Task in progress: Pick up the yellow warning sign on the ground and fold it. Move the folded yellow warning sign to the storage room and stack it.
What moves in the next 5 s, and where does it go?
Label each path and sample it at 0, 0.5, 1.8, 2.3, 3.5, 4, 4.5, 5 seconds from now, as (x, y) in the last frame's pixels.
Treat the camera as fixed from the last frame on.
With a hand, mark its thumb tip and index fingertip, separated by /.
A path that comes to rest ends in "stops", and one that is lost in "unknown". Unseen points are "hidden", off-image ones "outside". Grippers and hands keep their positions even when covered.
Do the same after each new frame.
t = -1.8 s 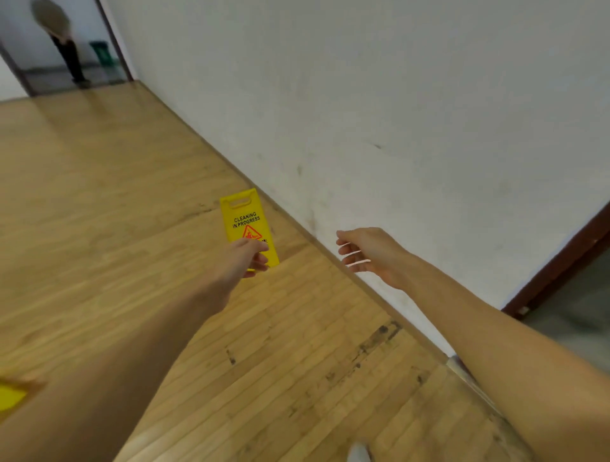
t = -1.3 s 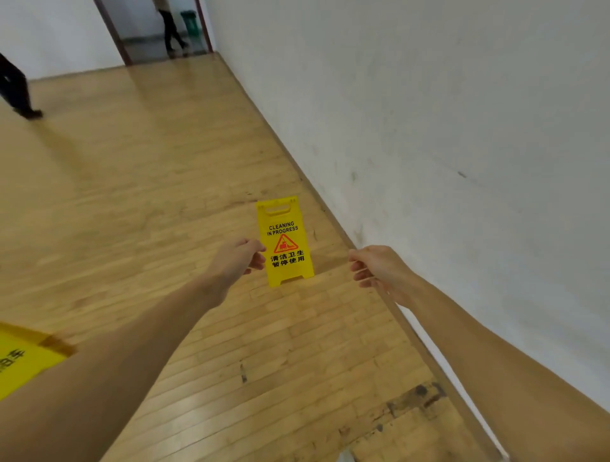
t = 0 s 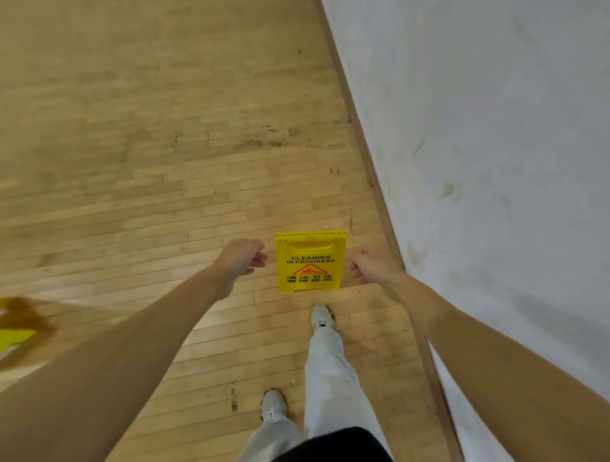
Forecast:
yellow "Cleaning in Progress" sign: (311, 261) (310, 253) (137, 295) outside outside outside outside outside
left hand: (262, 247)/(266, 252) (287, 236)/(270, 231) outside/(11, 345) outside outside outside outside outside
right hand: (348, 258)/(345, 263) (338, 232)/(332, 230) (86, 281)/(137, 291) outside outside outside outside outside

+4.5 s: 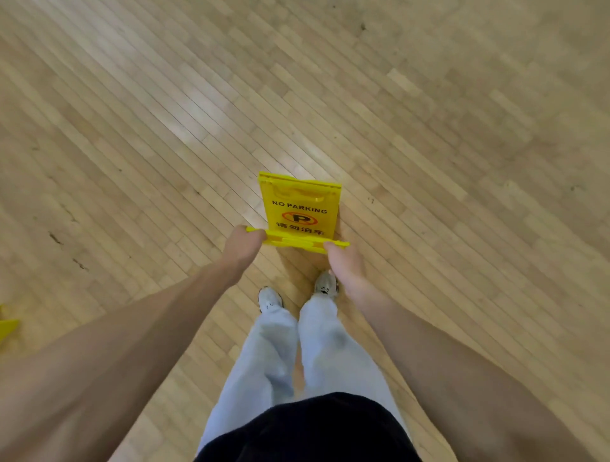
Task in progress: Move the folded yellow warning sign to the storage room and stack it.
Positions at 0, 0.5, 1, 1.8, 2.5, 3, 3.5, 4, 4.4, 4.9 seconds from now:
yellow "Cleaning in Progress" sign: (297, 242) (294, 221) (299, 210) (299, 237) (197, 305) outside outside outside outside outside
yellow "No Parking" sign: (299, 210) (299, 210) (306, 194) (306, 229) (213, 261) outside outside outside outside outside
left hand: (263, 235)/(261, 239) (262, 205)/(264, 216) (262, 168)/(256, 173) (262, 223)/(266, 226) (144, 326)/(154, 320) outside outside outside outside outside
right hand: (325, 244)/(331, 250) (330, 207)/(323, 232) (335, 175)/(349, 189) (335, 214)/(334, 223) (220, 252)/(228, 254) outside outside outside outside outside

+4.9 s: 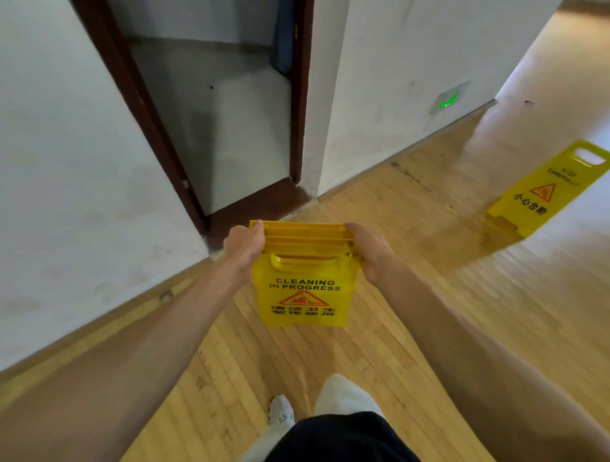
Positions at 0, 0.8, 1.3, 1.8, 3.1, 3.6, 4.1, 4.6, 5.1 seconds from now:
yellow "Cleaning in Progress" sign: (304, 285) (257, 196) (248, 155) (240, 134) (272, 95) (300, 107) (313, 121) (306, 143) (308, 156)
yellow "No Parking" sign: (303, 230) (260, 92) (227, 44) (217, 24) outside (297, 6) (315, 20) (316, 52) (319, 71)
left hand: (257, 217)/(253, 232) (226, 79)/(221, 98) (201, 37)/(197, 55) (195, 13)/(194, 29) outside outside/(291, 0) (319, 9)/(318, 18) (325, 51)/(323, 48) (325, 64)/(324, 66)
right hand: (343, 225)/(339, 234) (279, 95)/(280, 108) (247, 46)/(249, 57) (233, 25)/(237, 36) outside/(266, 7) (296, 12)/(297, 20) (306, 24)/(307, 31) (303, 53)/(305, 58) (307, 74)/(308, 82)

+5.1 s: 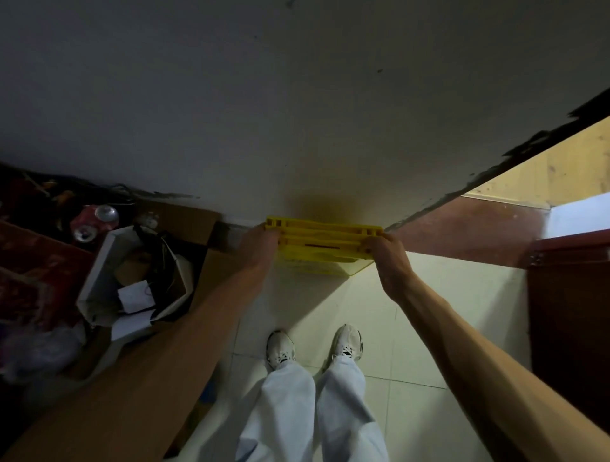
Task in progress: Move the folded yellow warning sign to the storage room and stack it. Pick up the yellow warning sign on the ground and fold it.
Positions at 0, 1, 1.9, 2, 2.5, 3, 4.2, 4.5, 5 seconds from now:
yellow "No Parking" sign: (324, 228) (350, 189) hidden hidden hidden hidden hidden hidden hidden
left hand: (281, 235)/(285, 238) (311, 201)/(317, 210) unknown
right hand: (363, 246)/(355, 243) (428, 223)/(421, 224) outside outside outside outside outside outside outside

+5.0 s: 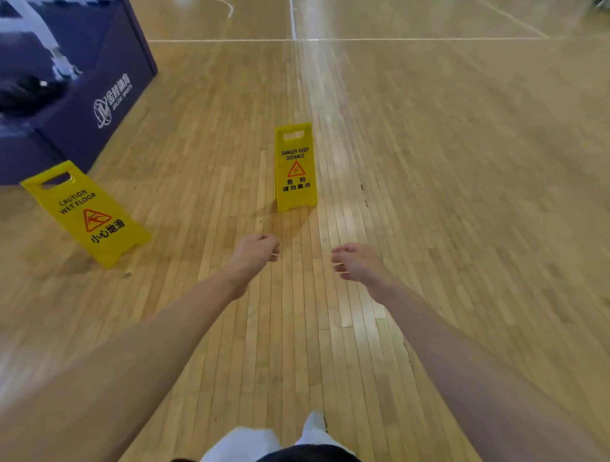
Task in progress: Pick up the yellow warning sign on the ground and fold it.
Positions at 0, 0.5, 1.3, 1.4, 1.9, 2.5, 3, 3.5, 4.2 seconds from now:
yellow "Danger Keep Distance" sign: (295, 168) (295, 168) (295, 168) (295, 168) (295, 168) (298, 168) (298, 177) (260, 146) (173, 163)
left hand: (276, 245)/(282, 249) (256, 150)/(259, 152) (274, 84)/(274, 91) (280, 79)/(279, 86) (283, 87)/(282, 93) (279, 110)/(275, 117) (283, 125)/(279, 135) (250, 92)/(246, 106) (127, 95)/(132, 113)
right hand: (337, 257)/(331, 258) (295, 164)/(294, 166) (307, 97)/(305, 99) (311, 95)/(308, 99) (308, 94)/(306, 100) (305, 112)/(310, 117) (305, 127)/(306, 131) (271, 86)/(276, 94) (159, 79)/(172, 94)

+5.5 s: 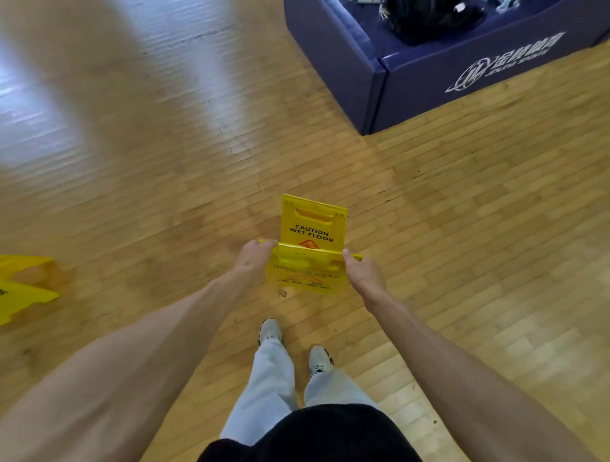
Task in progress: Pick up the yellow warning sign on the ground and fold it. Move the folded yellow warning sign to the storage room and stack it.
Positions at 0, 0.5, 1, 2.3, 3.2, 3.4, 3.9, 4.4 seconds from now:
yellow "Danger Keep Distance" sign: (308, 270) (294, 226) (303, 217) (300, 222) (111, 279) (2, 384) outside outside
yellow "Caution Wet Floor" sign: (313, 227) (313, 227) (313, 227) (306, 231) (122, 254) (27, 330) outside outside
left hand: (273, 239)/(270, 245) (271, 216)/(264, 221) (282, 204)/(280, 211) (272, 204)/(278, 215) (6, 291)/(42, 309) outside outside unknown
right hand: (348, 248)/(350, 266) (323, 217)/(332, 235) (339, 208)/(330, 222) (335, 205)/(330, 221) (93, 212)/(126, 225) outside/(10, 306) outside outside

